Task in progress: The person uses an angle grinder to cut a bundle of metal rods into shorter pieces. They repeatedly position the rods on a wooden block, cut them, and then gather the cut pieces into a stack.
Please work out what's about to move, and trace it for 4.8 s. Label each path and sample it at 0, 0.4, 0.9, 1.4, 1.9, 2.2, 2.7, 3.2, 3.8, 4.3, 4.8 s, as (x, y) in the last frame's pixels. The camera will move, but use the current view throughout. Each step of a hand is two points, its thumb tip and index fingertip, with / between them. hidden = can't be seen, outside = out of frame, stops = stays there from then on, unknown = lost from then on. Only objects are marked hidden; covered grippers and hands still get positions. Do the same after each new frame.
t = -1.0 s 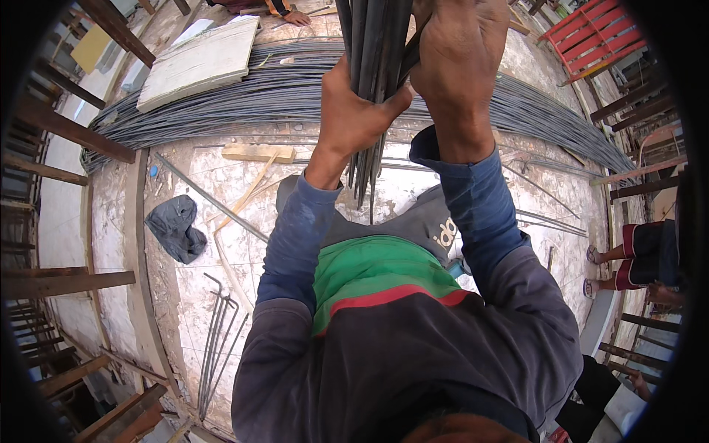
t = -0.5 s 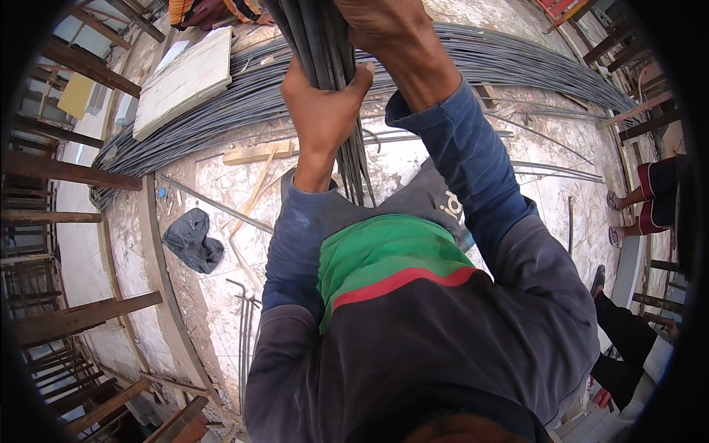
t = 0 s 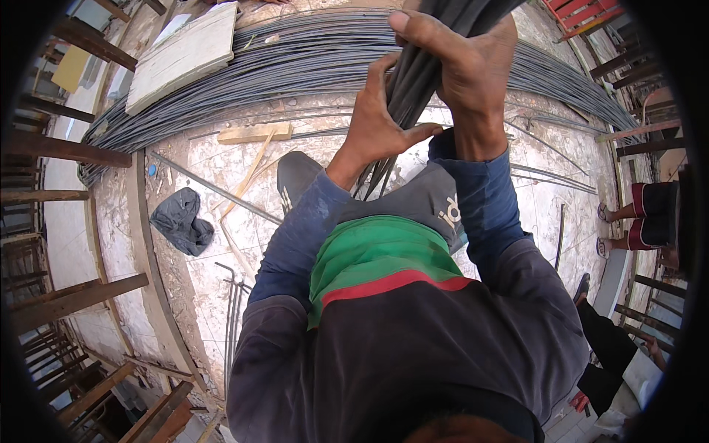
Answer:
thick bundle of cut metal rods: (427, 61) (485, 131) (476, 127) (452, 35) outside outside (336, 61) (308, 89) hidden hidden hidden
small bunch of cut metal rods: (551, 177) (551, 177) (551, 177) (551, 177) (551, 177) (551, 177) (551, 177) (551, 177) (539, 168) (550, 168) (551, 168)
left hand: (438, 131)/(397, 59) (423, 179)/(412, 137) (417, 161)/(405, 142) (423, 137)/(411, 97) (412, 121)/(396, 101) (391, 103)/(365, 66) (328, 36)/outside (256, 10)/outside unknown
right hand: (392, 20)/outside (461, 107)/(506, 66) (458, 111)/(498, 48) (436, 37)/outside (396, 20)/(415, 7) (353, 19)/outside (424, 50)/(419, 30) (515, 178)/(518, 173) (510, 186)/(510, 179) (501, 181)/(502, 181) (501, 181)/(500, 181)

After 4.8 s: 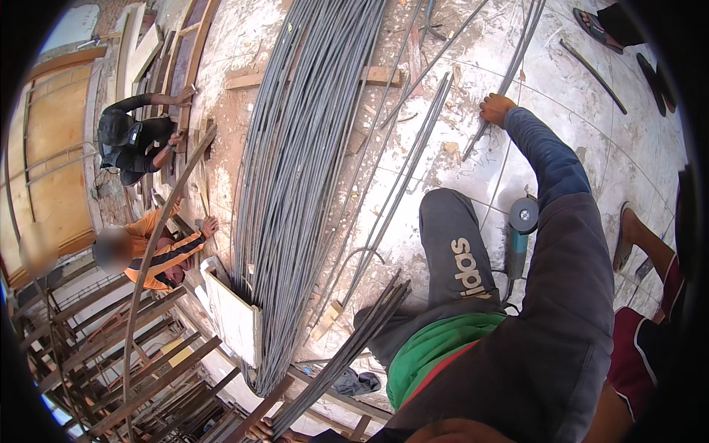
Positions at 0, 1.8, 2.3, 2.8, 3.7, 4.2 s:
thick bundle of cut metal rods: hidden (267, 424) (278, 423) (282, 437) (287, 442) outside
small bunch of cut metal rods: (511, 72) hidden hidden (255, 392) hidden hidden

